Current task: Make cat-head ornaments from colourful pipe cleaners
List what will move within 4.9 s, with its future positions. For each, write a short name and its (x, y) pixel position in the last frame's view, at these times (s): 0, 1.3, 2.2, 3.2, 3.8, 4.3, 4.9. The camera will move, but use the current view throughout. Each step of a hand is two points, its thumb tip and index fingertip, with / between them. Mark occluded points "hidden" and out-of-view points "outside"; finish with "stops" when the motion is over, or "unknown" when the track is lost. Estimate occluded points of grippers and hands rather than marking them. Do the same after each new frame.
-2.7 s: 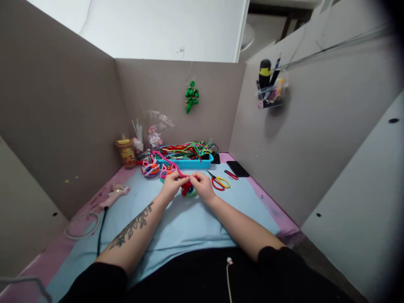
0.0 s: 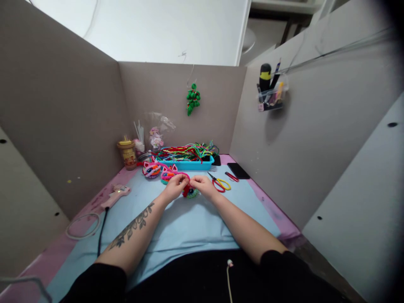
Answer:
long pink pipe cleaner: (179, 173) (186, 175) (208, 162) (213, 164) (215, 166) (210, 165) (195, 158)
left hand: (189, 180)/(188, 182) (188, 177)/(187, 181) (194, 182)/(191, 184) (194, 183)/(193, 184) (192, 180)/(191, 181) (194, 180)/(191, 180) (183, 174)/(181, 176)
right hand: (189, 182)/(191, 187) (190, 181)/(190, 186) (194, 174)/(196, 180) (195, 174)/(199, 180) (196, 173)/(199, 179) (193, 175)/(195, 181) (216, 185)/(219, 180)

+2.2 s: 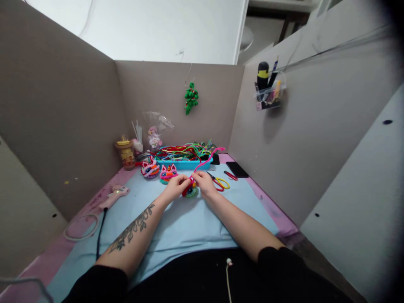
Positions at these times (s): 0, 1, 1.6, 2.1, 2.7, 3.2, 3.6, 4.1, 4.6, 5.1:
long pink pipe cleaner: (207, 162) (212, 164) (214, 165) (209, 165) (194, 157) (190, 155) (178, 144) (196, 156) (206, 168) (207, 163)
red and yellow scissors: (218, 182) (218, 182) (218, 182) (218, 182) (215, 181) (212, 176) (201, 182) (196, 187) (198, 187) (202, 185)
left hand: (192, 181)/(190, 184) (193, 182)/(191, 183) (191, 179)/(190, 181) (192, 180)/(189, 180) (182, 173)/(180, 176) (177, 171)/(175, 174) (170, 167)/(168, 171) (176, 171)/(175, 174) (184, 177)/(182, 181) (187, 175)/(185, 178)
right hand: (192, 174)/(195, 179) (194, 173)/(198, 179) (195, 173)/(198, 178) (191, 175)/(194, 180) (215, 184)/(218, 179) (209, 180)/(209, 179) (194, 180)/(198, 185) (188, 190)/(195, 189) (189, 186)/(192, 190) (193, 183)/(198, 188)

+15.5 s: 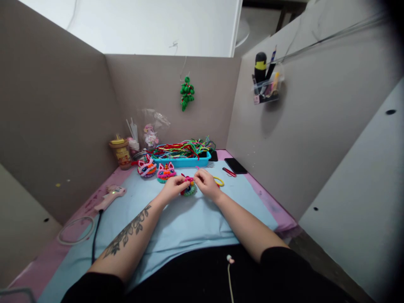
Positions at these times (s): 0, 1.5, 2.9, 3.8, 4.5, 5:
small pink pipe-cleaner ear: (190, 179) (190, 181) (191, 179) (181, 175) (178, 180) (177, 181)
left hand: (191, 183)/(188, 187) (190, 182)/(186, 185) (178, 182)/(177, 174) (174, 187)/(177, 176) (177, 189)/(178, 177) (179, 188)/(178, 178)
right hand: (195, 178)/(197, 182) (194, 180)/(196, 183) (195, 179)/(198, 181) (184, 171)/(186, 172) (179, 177)/(179, 177) (178, 177)/(177, 177)

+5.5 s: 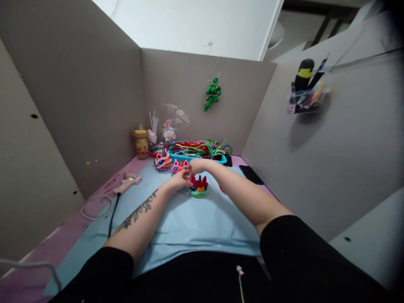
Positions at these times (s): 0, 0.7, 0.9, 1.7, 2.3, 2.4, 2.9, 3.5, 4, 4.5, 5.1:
left hand: (194, 186)/(193, 175) (194, 185)/(193, 173) (195, 183)/(192, 174) (197, 182)/(193, 173) (196, 174)/(193, 175) (195, 175)/(193, 176) (194, 180)/(192, 175) (194, 182)/(193, 175) (193, 181)/(193, 176) (191, 182)/(192, 177) (191, 176)/(192, 171)
right hand: (194, 178)/(193, 176) (193, 180)/(195, 176) (192, 180)/(194, 177) (212, 183)/(207, 174) (204, 191)/(203, 175) (201, 194)/(202, 175) (200, 194)/(201, 174) (200, 185)/(199, 178) (199, 186)/(195, 184) (198, 186)/(196, 184) (200, 184)/(199, 178)

